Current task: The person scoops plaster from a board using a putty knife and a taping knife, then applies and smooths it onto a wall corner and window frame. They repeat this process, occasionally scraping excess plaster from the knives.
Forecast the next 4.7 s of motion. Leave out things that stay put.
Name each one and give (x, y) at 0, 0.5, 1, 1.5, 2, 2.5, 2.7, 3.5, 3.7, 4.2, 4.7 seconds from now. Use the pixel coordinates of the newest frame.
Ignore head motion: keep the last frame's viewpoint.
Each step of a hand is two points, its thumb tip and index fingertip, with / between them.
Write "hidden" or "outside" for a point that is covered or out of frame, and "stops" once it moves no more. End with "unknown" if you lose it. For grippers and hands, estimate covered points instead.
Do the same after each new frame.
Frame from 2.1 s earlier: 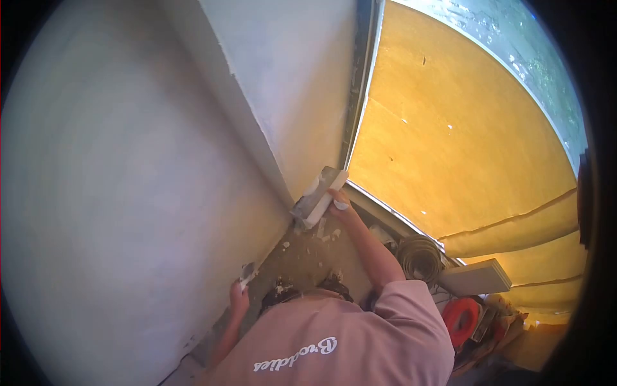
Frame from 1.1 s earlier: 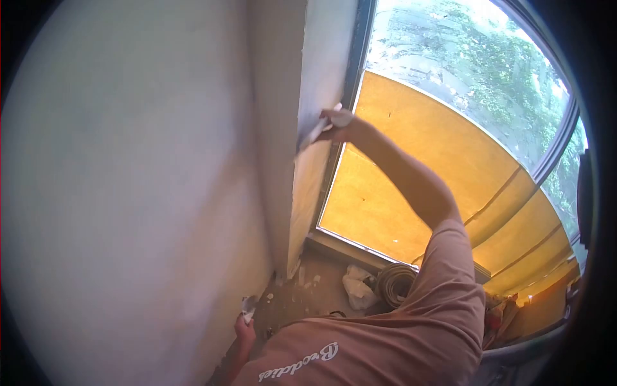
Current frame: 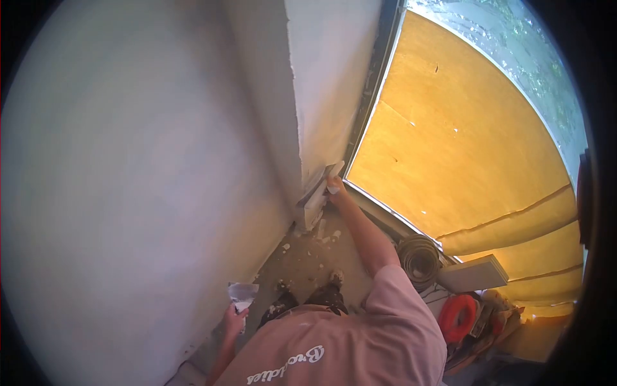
small putty knife: (242, 296) (248, 274) (262, 264) (255, 239) (289, 210) (233, 248) (238, 260) (235, 264) (236, 261) (248, 254) (253, 255)
wide taping knife with pale grip: (318, 196) (334, 123) outside hidden (332, 252) (336, 198) (323, 193) (387, 30) outside hidden (430, 84)
left hand: (247, 307)/(243, 302) (255, 284)/(251, 278) (266, 276)/(263, 267) (246, 244)/(255, 239) (283, 236)/(293, 231) (223, 256)/(231, 249) (225, 267)/(233, 261) (226, 269)/(236, 261) (228, 269)/(239, 261) (238, 262)/(249, 253) (241, 261)/(252, 253)
right hand: (324, 171)/(323, 171) (333, 98)/(331, 100) unknown

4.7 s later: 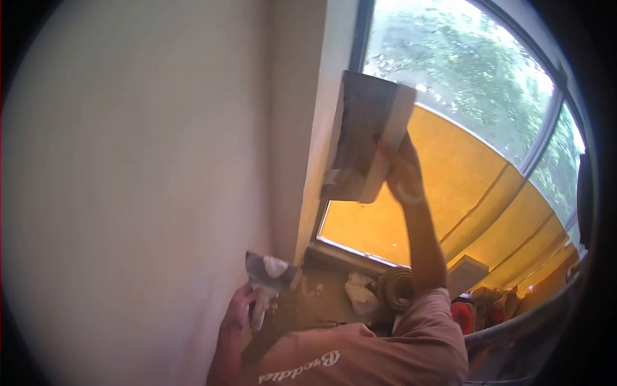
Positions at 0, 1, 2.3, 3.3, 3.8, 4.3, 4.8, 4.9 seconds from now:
small putty knife: (268, 281) (254, 295) (257, 312) stops
wide taping knife with pale grip: (366, 138) (309, 280) (296, 257) (298, 242) (301, 228) (304, 208) (310, 178) (312, 169)
left hand: (259, 286)/(266, 281) (247, 303)/(252, 296) (252, 319)/(255, 313) stops
right hand: (382, 142)/(384, 119) (309, 274)/(307, 263) (299, 257)/(298, 251) (302, 242)/(301, 234) (305, 226)/(303, 217) (310, 201)/(308, 192) (319, 168)/(316, 157) (320, 159)/(317, 147)

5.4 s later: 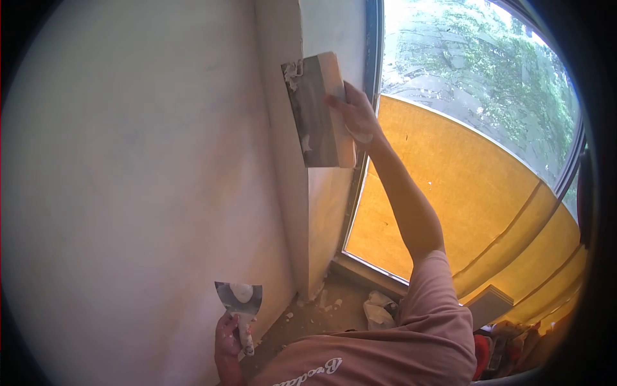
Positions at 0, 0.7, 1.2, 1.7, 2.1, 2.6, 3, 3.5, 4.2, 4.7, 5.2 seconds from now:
small putty knife: (240, 307) (238, 309) (237, 314) (259, 299) (258, 282) (252, 286) (248, 288) (264, 257) (267, 254) (256, 280) (289, 255)
wide taping knife with pale grip: (319, 112) (337, 159) (311, 273) (304, 265) (323, 270) (299, 283) (332, 252) (325, 263) (358, 148) (296, 11) (313, 216)
left hand: (235, 312)/(242, 308) (232, 316)/(236, 309) (231, 319)/(237, 319) (250, 306)/(257, 304) (250, 292)/(255, 290) (277, 285)/(280, 268) (243, 292)/(246, 290) (256, 265)/(263, 260) (264, 264)/(263, 253) (254, 292)/(252, 285) (278, 259)/(281, 260)
right hand: (326, 94)/(325, 89) (346, 173)/(355, 153) (319, 277)/(316, 270) (311, 277)/(312, 261) (329, 277)/(325, 266) (316, 275)/(310, 265) (333, 266)/(341, 245) (331, 281)/(329, 257) (360, 168)/(370, 145) (322, 33)/(305, 2) (321, 230)/(313, 203)

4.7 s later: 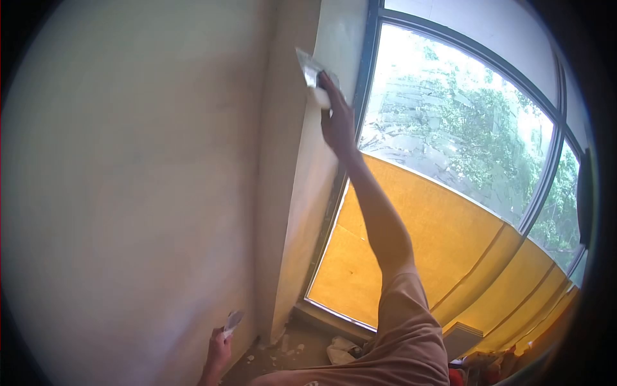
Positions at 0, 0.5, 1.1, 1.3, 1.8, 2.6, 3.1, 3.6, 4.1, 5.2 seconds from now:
small putty knife: (232, 323) (269, 301) (254, 295) (243, 307) (219, 337) (261, 273) (245, 302) (231, 322) (224, 336) (292, 311)
wide taping knife with pale grip: (313, 79) (300, 268) (324, 243) (359, 93) (326, 92) (309, 302) (313, 280) (303, 246) (294, 218) (320, 306)
left hand: (230, 334)/(228, 328) (259, 305)/(261, 306) (245, 301)/(253, 296) (235, 315)/(244, 307) (216, 341)/(220, 334) (264, 288)/(261, 280) (238, 311)/(241, 301) (231, 333)/(226, 327) (226, 345)/(221, 338) (292, 313)/(295, 313)
right hand: (329, 104)/(324, 73) (306, 281)/(302, 257) (333, 252)/(327, 237) (370, 111)/(367, 85) (335, 112)/(327, 85) (321, 302)/(316, 295) (326, 283)/(323, 270) (351, 44)/(348, 20) (302, 225)/(292, 214) (326, 311)/(320, 300)

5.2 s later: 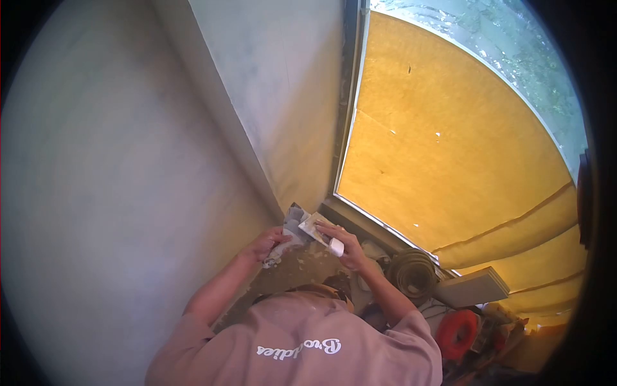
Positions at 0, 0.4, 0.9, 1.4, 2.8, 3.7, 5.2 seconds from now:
small putty knife: (291, 232) (284, 206) (282, 214) (279, 223) (307, 222) hidden (306, 241)
wide taping knife with pale grip: (321, 233) (352, 217) (305, 224) hidden (340, 210) (314, 204) (341, 188)
left hand: (291, 235)/(296, 234) (279, 222)/(281, 217) (269, 222)/(278, 212) (271, 232)/(282, 230) (301, 222)/(307, 225) (274, 198)/(287, 182) (304, 248)/(306, 246)
right hand: (329, 240)/(321, 224) (351, 229)/(352, 217) (330, 219)/(317, 209) unknown

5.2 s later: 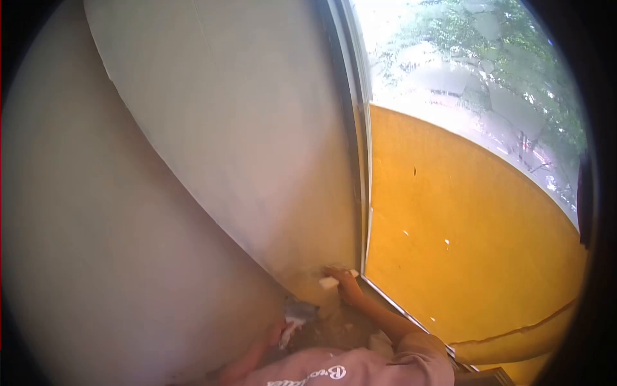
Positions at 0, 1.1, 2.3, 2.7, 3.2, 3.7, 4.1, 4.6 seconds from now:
small putty knife: (297, 316) (284, 298) (286, 296) (286, 295) (287, 298) (290, 296) (288, 292) hidden
wide taping knife with pale grip: (335, 277) outside outside (310, 205) (354, 261) (338, 272) (328, 290) (320, 291)
left hand: (292, 322)/(297, 320) (277, 308)/(285, 300) (280, 304)/(288, 297) (280, 305)/(287, 301) (280, 302)/(286, 299) (283, 303)/(291, 301) (279, 300)/(286, 300) (294, 282)/(309, 271)
right hand: (339, 282)/(325, 270) outside outside (317, 213)/(297, 205) (354, 268)/(354, 255) (338, 290)/(340, 274) (340, 299)/(325, 282) (336, 291)/(331, 281)

